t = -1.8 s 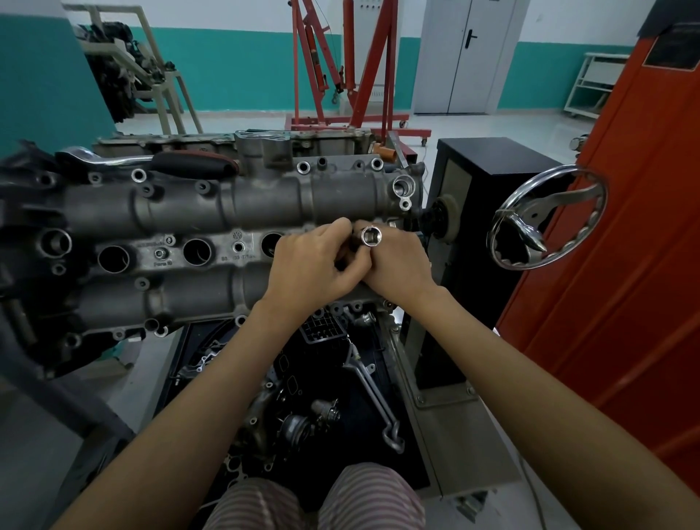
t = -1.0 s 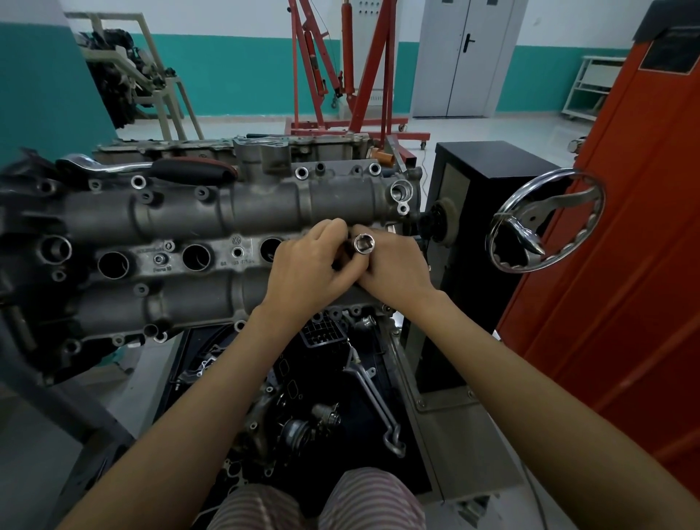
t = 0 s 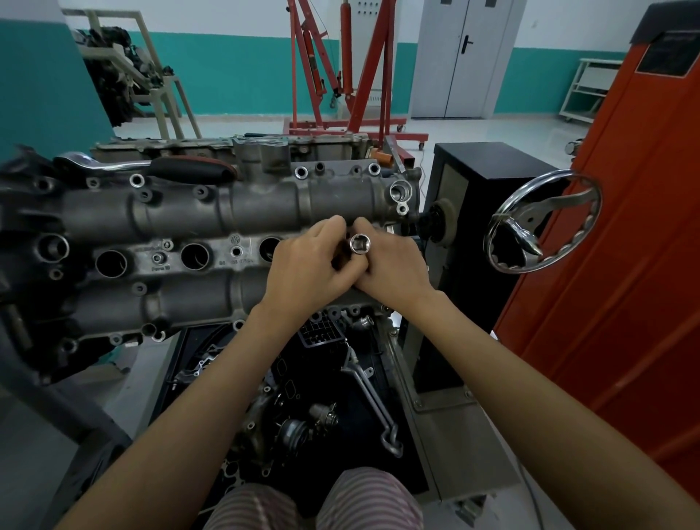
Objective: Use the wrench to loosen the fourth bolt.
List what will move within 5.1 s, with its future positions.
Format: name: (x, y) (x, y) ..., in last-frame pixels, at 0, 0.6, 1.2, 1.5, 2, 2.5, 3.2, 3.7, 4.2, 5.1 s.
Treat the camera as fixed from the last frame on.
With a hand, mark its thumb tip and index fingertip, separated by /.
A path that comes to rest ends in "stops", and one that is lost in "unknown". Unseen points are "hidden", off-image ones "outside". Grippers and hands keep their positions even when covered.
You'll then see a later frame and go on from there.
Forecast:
right hand: (345, 250)/(358, 243) (343, 252)/(358, 248) (345, 250)/(359, 244) (340, 249)/(342, 246) (343, 253)/(361, 245) (343, 250)/(356, 245) (346, 251)/(358, 248) (344, 250)/(346, 245) (343, 250)/(359, 244) (345, 250)/(347, 251)

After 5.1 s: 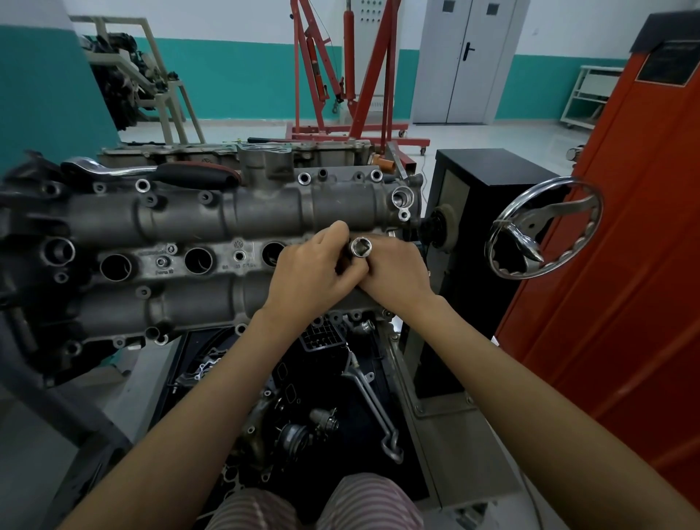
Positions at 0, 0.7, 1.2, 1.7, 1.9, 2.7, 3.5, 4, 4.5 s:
right hand: (346, 255)/(349, 256) (345, 254)/(353, 254) (347, 257)/(364, 251) (348, 255)/(358, 253) (347, 256)/(360, 252) (343, 253)/(353, 251) (346, 256)/(358, 252) (345, 255)/(348, 250) (345, 256)/(352, 253)

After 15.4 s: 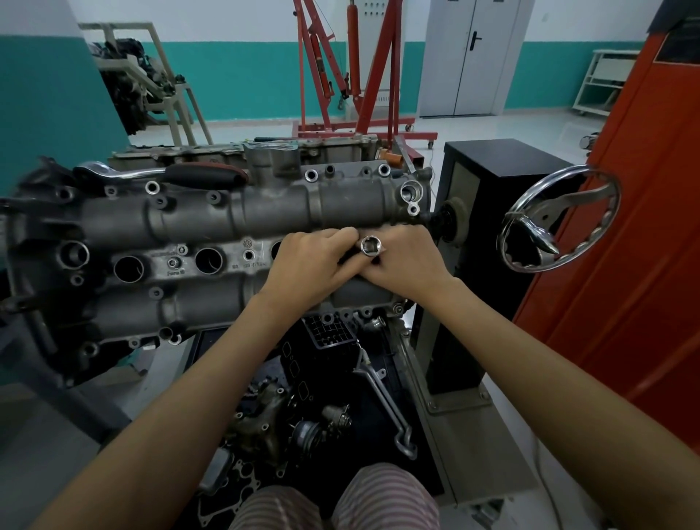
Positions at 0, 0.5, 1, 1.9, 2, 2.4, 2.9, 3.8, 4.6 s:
chrome socket wrench extension: (370, 246) (370, 242) (370, 245) (375, 242) (373, 241) (370, 245) (369, 243) (371, 242) (393, 232)
left hand: (371, 245)/(338, 256) (368, 241)/(338, 255) (365, 243)/(341, 252) (369, 242)/(346, 250) (369, 241)/(345, 251) (365, 244)/(344, 253) (364, 244)/(344, 250) (371, 250)/(345, 244) (382, 222)/(352, 256)
right hand: (351, 244)/(363, 253) (350, 247)/(364, 253) (352, 252)/(365, 250) (352, 246)/(361, 245) (351, 249)/(365, 246) (351, 252)/(365, 251) (350, 253)/(366, 246) (355, 254)/(369, 240) (349, 236)/(343, 246)

